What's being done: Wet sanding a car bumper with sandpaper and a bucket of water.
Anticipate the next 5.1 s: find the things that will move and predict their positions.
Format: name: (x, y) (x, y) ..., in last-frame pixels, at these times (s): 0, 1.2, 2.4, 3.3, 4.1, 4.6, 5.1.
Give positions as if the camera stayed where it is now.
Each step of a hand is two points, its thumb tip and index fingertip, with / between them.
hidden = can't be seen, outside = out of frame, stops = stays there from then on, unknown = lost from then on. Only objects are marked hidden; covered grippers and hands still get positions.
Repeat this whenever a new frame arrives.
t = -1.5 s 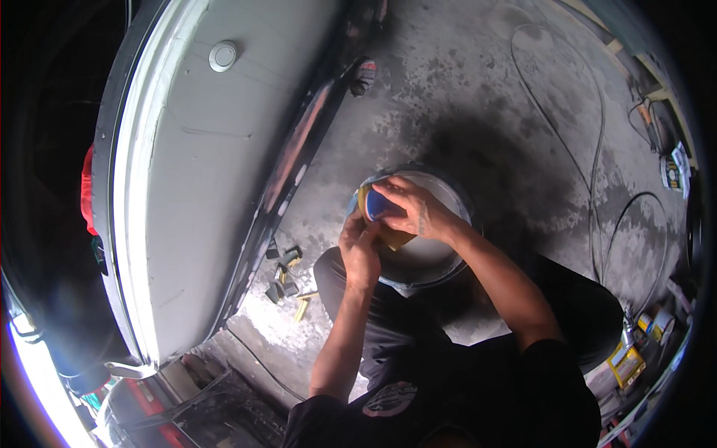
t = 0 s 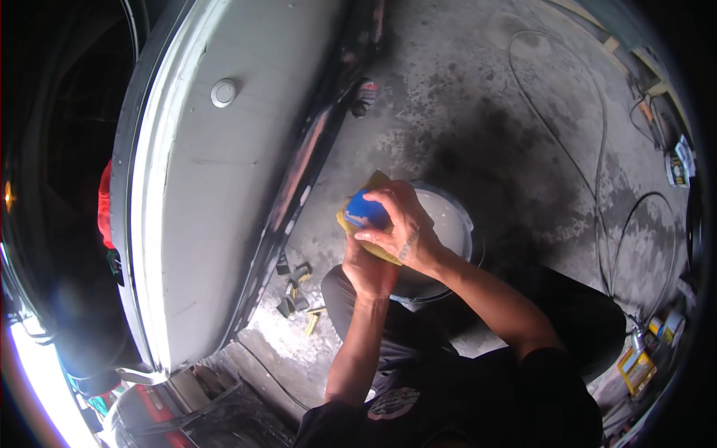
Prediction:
blue sanding block with yellow sandpaper: (366, 213) (369, 205) (414, 243) (337, 70) (335, 77) (342, 71) (365, 36)
left hand: (347, 225)/(361, 200) (371, 216)/(363, 192) (394, 229)/(387, 217) (177, 112)/(165, 71) (175, 115)/(165, 76) stops
right hand: (363, 231)/(368, 193) (380, 216)/(369, 196) (405, 231)/(400, 219) (331, 57)/(352, 56) (333, 63)/(350, 55) (340, 67)/(354, 54) (357, 60)/(358, 36)

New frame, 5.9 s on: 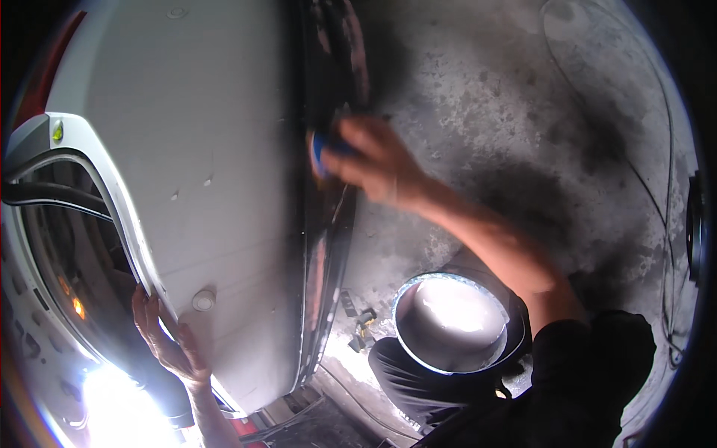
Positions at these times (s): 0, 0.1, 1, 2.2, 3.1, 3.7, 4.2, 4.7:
blue sanding block with yellow sandpaper: (325, 155) (331, 123) (342, 101) (331, 159) (337, 121) (340, 113) (322, 135) (321, 51)
right hand: (345, 160)/(327, 149) (330, 154)/(322, 140) (351, 132)/(337, 113) (345, 172)/(334, 164) (326, 116)/(349, 107) (331, 111)/(352, 102) (315, 122)/(325, 103) (311, 61)/(323, 49)

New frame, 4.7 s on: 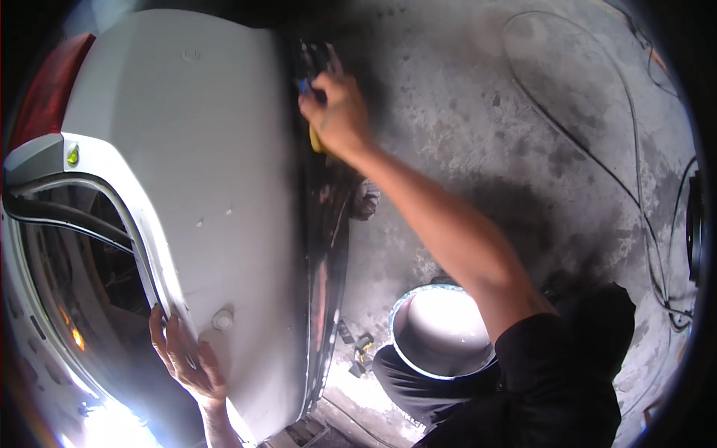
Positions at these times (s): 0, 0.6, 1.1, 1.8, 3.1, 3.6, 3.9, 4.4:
blue sanding block with yellow sandpaper: (311, 99) (311, 109) (317, 194) (329, 183) (404, 160) (432, 145) (382, 154) (401, 162)
left hand: (198, 340)/(171, 312) (200, 340)/(172, 312) (198, 342)/(169, 316) (195, 343)/(166, 315) (353, 267)/(326, 222) (394, 256)/(375, 227) (440, 330)/(441, 326) (356, 228)/(339, 194)
right hand: (304, 108)/(313, 96) (305, 122)/(314, 106) (312, 169)/(327, 151) (321, 169)/(338, 156) (406, 109)/(403, 111) (442, 85)/(431, 85) (399, 101)/(393, 99) (403, 116)/(396, 115)

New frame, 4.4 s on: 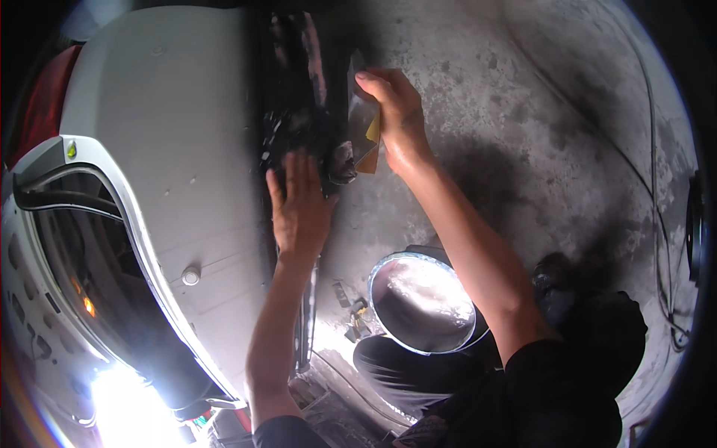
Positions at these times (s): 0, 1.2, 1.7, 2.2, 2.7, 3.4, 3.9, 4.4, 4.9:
blue sanding block with yellow sandpaper: (364, 121) (323, 162) (329, 145) (333, 136) (320, 167) (325, 160) (319, 177) (308, 205) (307, 212)
left hand: (333, 188)/(314, 155) (227, 291)/(220, 269) (220, 299)/(216, 276) (211, 291)/(201, 269) (208, 293)/(200, 270) (208, 292)/(200, 270) stops
right hand: (361, 73)/(361, 73) (332, 167)/(320, 151) (338, 156)/(325, 141) (334, 161)/(322, 146) (334, 173)/(315, 154) (331, 183)/(316, 164) (326, 197)/(309, 178) (317, 208)/(304, 192) (317, 219)/(300, 199)

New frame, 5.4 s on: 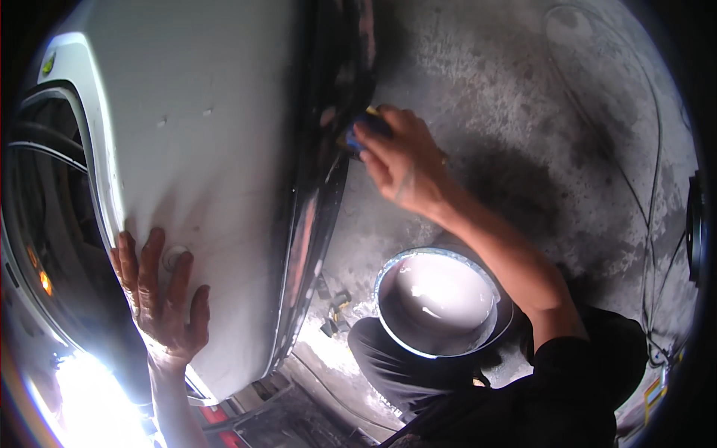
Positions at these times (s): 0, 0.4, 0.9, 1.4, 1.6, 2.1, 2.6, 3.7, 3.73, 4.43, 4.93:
blue sanding block with yellow sandpaper: (365, 131) (354, 139) (376, 104) (369, 113) (356, 124) (377, 82) (373, 67) (313, 158) (320, 145) (322, 120) (313, 148)
right hand: (359, 159)/(352, 133) (360, 157)/(347, 131) (370, 145)/(358, 121) (369, 142)/(358, 116) (366, 134)/(359, 108) (385, 100)/(374, 75) (377, 90)/(371, 70) (314, 128)/(331, 111) (316, 118)/(333, 101) (314, 107)/(338, 94) (308, 129)/(335, 121)

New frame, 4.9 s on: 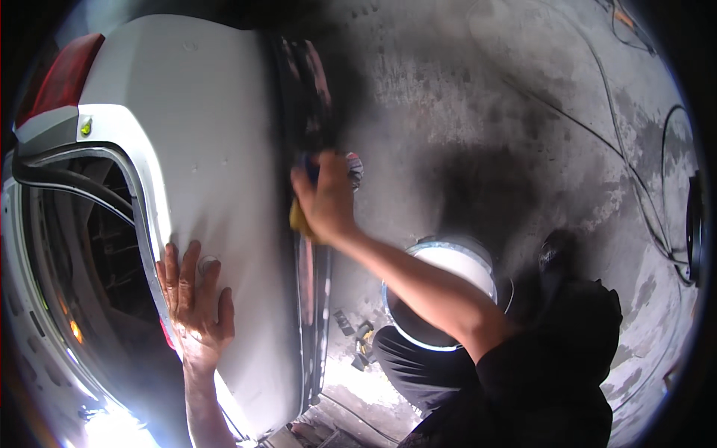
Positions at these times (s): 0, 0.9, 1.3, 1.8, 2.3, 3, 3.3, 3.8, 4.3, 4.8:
blue sanding block with yellow sandpaper: (304, 180) (321, 138) (314, 138) (310, 147) (305, 121) (303, 168) (306, 165) (314, 136) (300, 195) (307, 155)
right hand: (297, 167)/(316, 157) (310, 126)/(327, 121) (303, 135)/(320, 124) (302, 135)/(317, 124) (299, 120)/(311, 108) (297, 153)/(313, 140) (299, 145)/(319, 131) (304, 135)/(320, 125) (293, 177)/(312, 163) (297, 151)/(316, 139)

